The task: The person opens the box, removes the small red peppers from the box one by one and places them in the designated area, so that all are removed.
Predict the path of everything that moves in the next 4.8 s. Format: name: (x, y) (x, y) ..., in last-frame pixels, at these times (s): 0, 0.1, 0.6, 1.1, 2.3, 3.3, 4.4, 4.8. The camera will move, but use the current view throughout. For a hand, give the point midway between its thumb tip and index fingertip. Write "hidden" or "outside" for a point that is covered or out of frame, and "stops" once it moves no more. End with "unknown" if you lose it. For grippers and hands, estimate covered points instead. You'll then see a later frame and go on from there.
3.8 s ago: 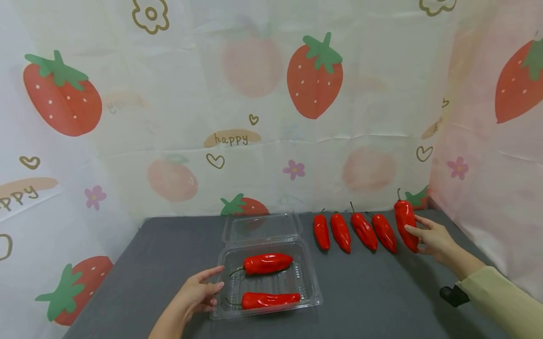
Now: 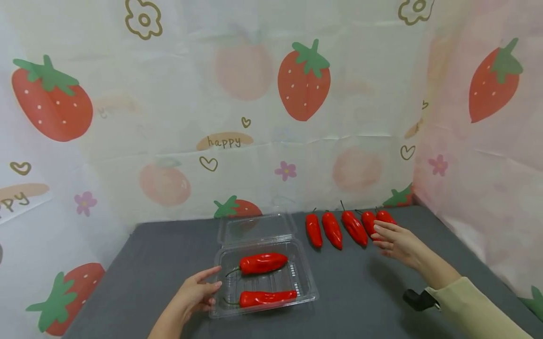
red pepper: (266, 298) (266, 298) (266, 298) (266, 298) (266, 298) (263, 297) (279, 263) (288, 258)
right hand: (363, 220) (358, 220) (334, 221) (312, 230) (260, 272) (255, 289) (272, 249) (281, 242)

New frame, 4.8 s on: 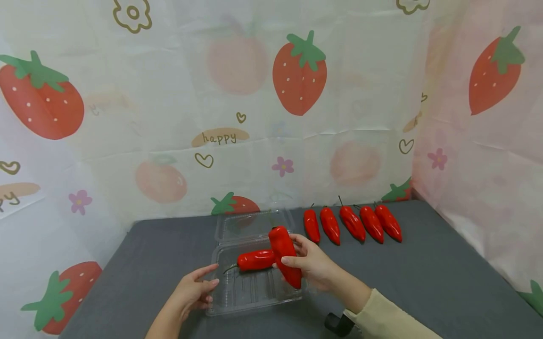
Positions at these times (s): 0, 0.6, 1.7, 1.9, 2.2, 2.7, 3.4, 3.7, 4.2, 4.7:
red pepper: (285, 255) (300, 247) (326, 240) (332, 238) (341, 238) (354, 234) (375, 230) (385, 229) (394, 226) (401, 228)
right hand: (277, 239) (294, 230) (318, 219) (324, 218) (332, 216) (344, 214) (364, 211) (372, 209) (382, 207) (386, 210)

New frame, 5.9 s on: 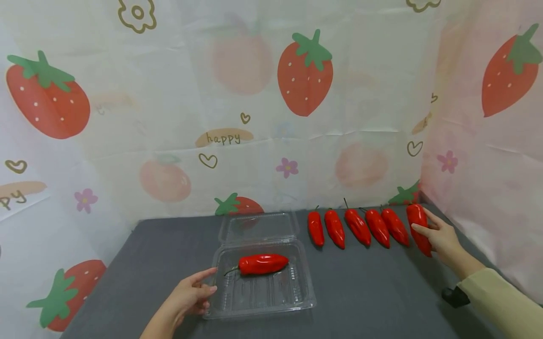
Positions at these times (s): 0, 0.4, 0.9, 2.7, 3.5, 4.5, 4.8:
right hand: (405, 212) (407, 211) (408, 206) (407, 215) (414, 213) (381, 214) (374, 214)

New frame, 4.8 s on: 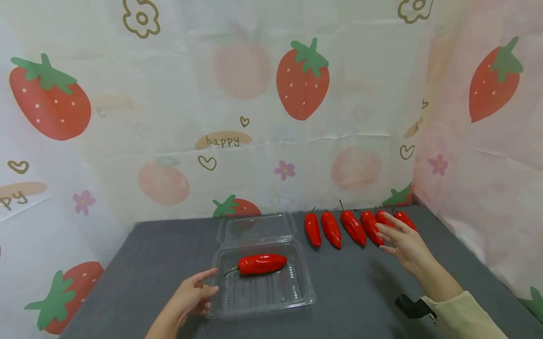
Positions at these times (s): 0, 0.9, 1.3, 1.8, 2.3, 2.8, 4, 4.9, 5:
right hand: (369, 215) (347, 211) (330, 214) (301, 223) (278, 231) (266, 238) (255, 260) stops

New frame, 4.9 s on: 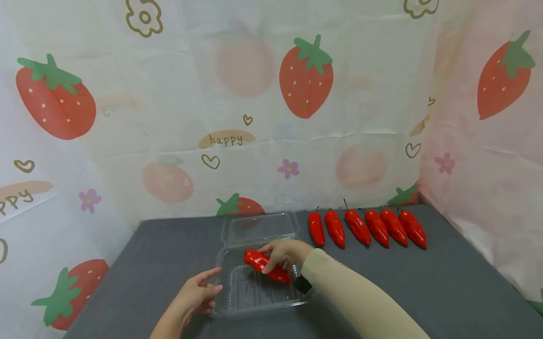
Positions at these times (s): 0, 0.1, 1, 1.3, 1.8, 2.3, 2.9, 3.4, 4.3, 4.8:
red pepper: (266, 266) (266, 264) (292, 247) (302, 247) (320, 245) (337, 241) (357, 238) (369, 232) (388, 228) (396, 226)
right hand: (258, 257) (258, 255) (283, 233) (293, 233) (311, 230) (327, 227) (344, 223) (358, 217) (375, 214) (383, 213)

